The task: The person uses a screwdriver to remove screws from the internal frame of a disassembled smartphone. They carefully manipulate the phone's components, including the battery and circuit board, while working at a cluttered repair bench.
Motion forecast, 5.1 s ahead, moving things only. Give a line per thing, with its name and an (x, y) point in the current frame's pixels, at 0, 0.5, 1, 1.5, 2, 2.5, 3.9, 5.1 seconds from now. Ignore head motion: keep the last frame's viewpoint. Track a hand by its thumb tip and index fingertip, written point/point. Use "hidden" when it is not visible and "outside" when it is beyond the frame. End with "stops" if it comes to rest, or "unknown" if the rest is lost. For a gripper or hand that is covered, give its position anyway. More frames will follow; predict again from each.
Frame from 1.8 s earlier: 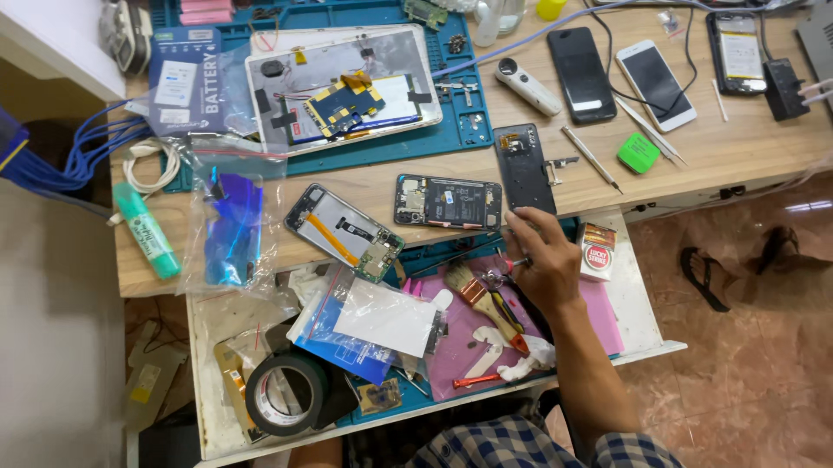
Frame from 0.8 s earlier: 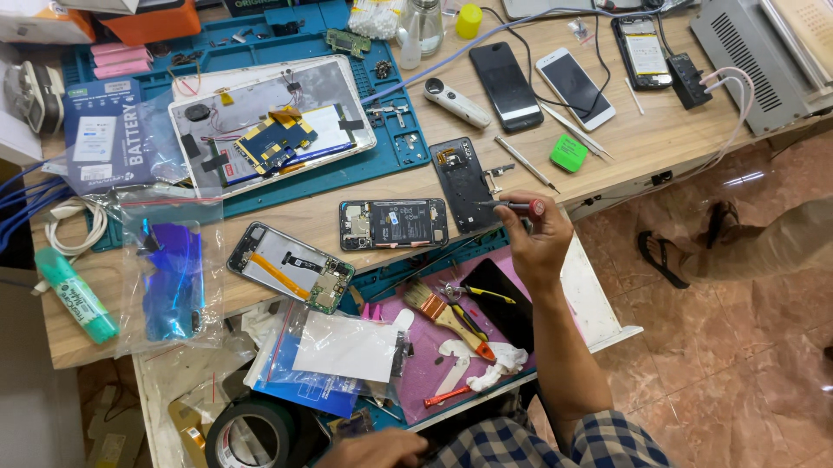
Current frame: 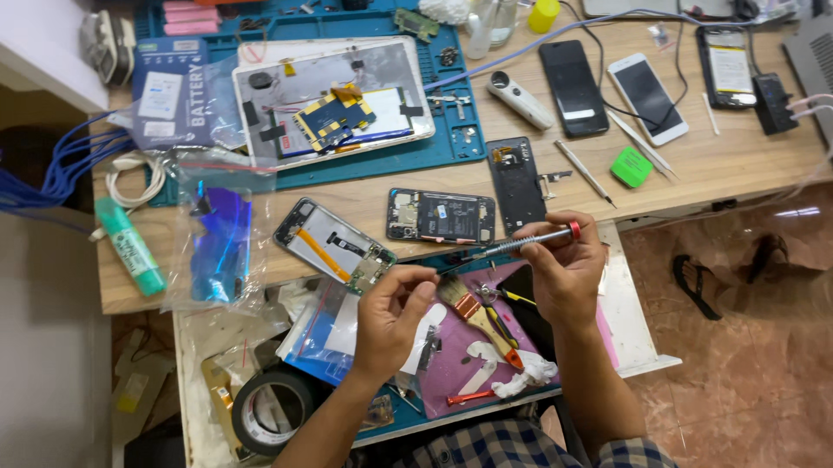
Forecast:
silver screwdriver with red cap: (521, 243) (480, 263) (484, 265) (476, 271) (473, 269) (474, 270) (465, 179) (499, 246)
opened smartphone with exposed black battery: (441, 217) (441, 217) (441, 217) (441, 217) (441, 217) (441, 217) (441, 217) (466, 264)
left hand: (432, 291)/(438, 281) (426, 292)/(428, 290) (426, 288)/(425, 287) (407, 285)/(414, 298) (416, 289)/(416, 285) (415, 290)/(416, 286) (458, 328)/(448, 283) (456, 272)/(455, 245)
right hand: (525, 253)/(552, 225) (481, 275)/(507, 247) (487, 273)/(512, 250) (477, 278)/(500, 251) (477, 282)/(497, 255) (478, 283)/(496, 255) (462, 188)/(488, 142) (512, 253)/(524, 198)

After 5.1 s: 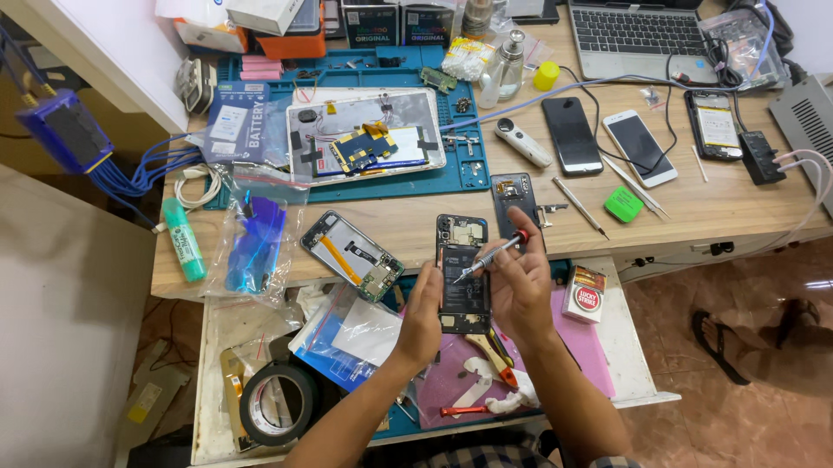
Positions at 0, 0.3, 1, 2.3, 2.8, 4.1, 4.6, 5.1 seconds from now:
silver screwdriver with red cap: (491, 256) (486, 271) (486, 259) (452, 259) (451, 257) (445, 265) (450, 270) (549, 249)
opened smartphone with exposed black battery: (463, 274) (456, 288) (443, 320) (443, 322) (445, 324) (447, 326) (452, 331) (451, 332)
left hand: (450, 271)/(454, 256) (400, 268)/(451, 255) (410, 276)/(439, 257) (409, 283)/(436, 259) (410, 284)/(434, 261) (412, 282)/(440, 262) (425, 296)/(453, 284) (420, 286)/(454, 267)
right hand: (501, 261)/(515, 218) (498, 273)/(505, 230) (474, 274)/(518, 225) (443, 274)/(467, 228) (438, 271)/(460, 223) (435, 277)/(450, 232) (436, 283)/(446, 242) (544, 256)/(596, 221)

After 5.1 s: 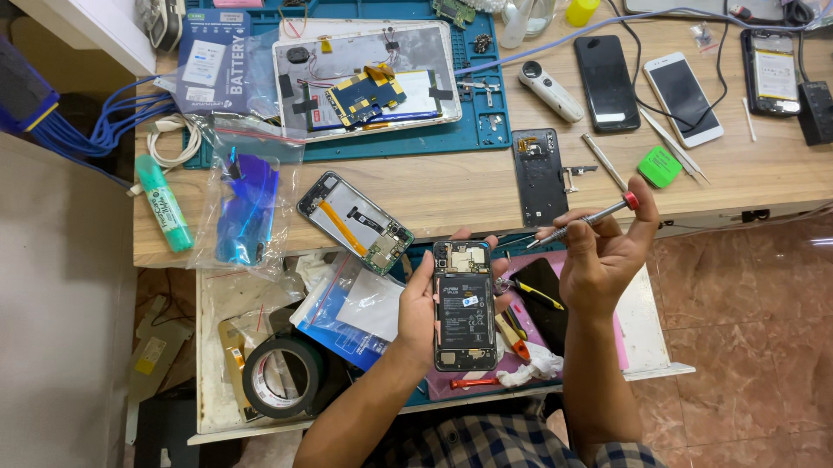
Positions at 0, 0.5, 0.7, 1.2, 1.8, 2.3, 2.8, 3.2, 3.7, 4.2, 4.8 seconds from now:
silver screwdriver with red cap: (583, 222) (582, 229) (580, 231) (584, 232) (583, 231) (580, 232) (577, 234) stops
left hand: (433, 259)/(471, 238) (427, 256)/(464, 233) (426, 255)/(463, 232) (426, 255)/(462, 230) (419, 257)/(452, 233) (421, 257)/(453, 234) (422, 257)/(456, 234) (423, 257)/(459, 234) (424, 256)/(460, 235) (424, 258)/(461, 236) (431, 261)/(470, 243)
right hand: (578, 230)/(642, 190) (578, 234)/(637, 198) (577, 234)/(634, 199) (580, 237)/(636, 202) (579, 238)/(632, 203) (574, 239)/(626, 204) stops

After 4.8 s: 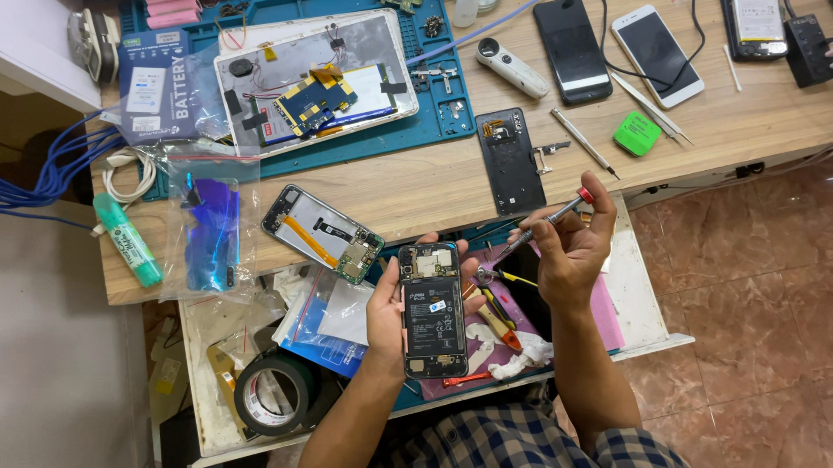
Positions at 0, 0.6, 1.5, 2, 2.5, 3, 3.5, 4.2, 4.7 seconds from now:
silver screwdriver with red cap: (541, 226) (541, 225) (535, 225) (535, 227) (535, 230) (536, 228) (577, 213) (570, 202) (552, 194)
left hand: (399, 267)/(437, 243) (398, 267)/(436, 243) (399, 268)/(437, 244) (399, 269)/(437, 243) (404, 268)/(442, 244) (401, 268)/(438, 245) (404, 268)/(441, 250) (402, 269)/(451, 258) (409, 270)/(460, 261)
right hand: (538, 231)/(592, 185) (536, 232)/(589, 186) (531, 231)/(580, 187) (532, 232)/(581, 187) (532, 235)/(581, 188) (534, 233)/(584, 188) (580, 219)/(645, 184) (552, 206)/(595, 188) (537, 202)/(574, 189)

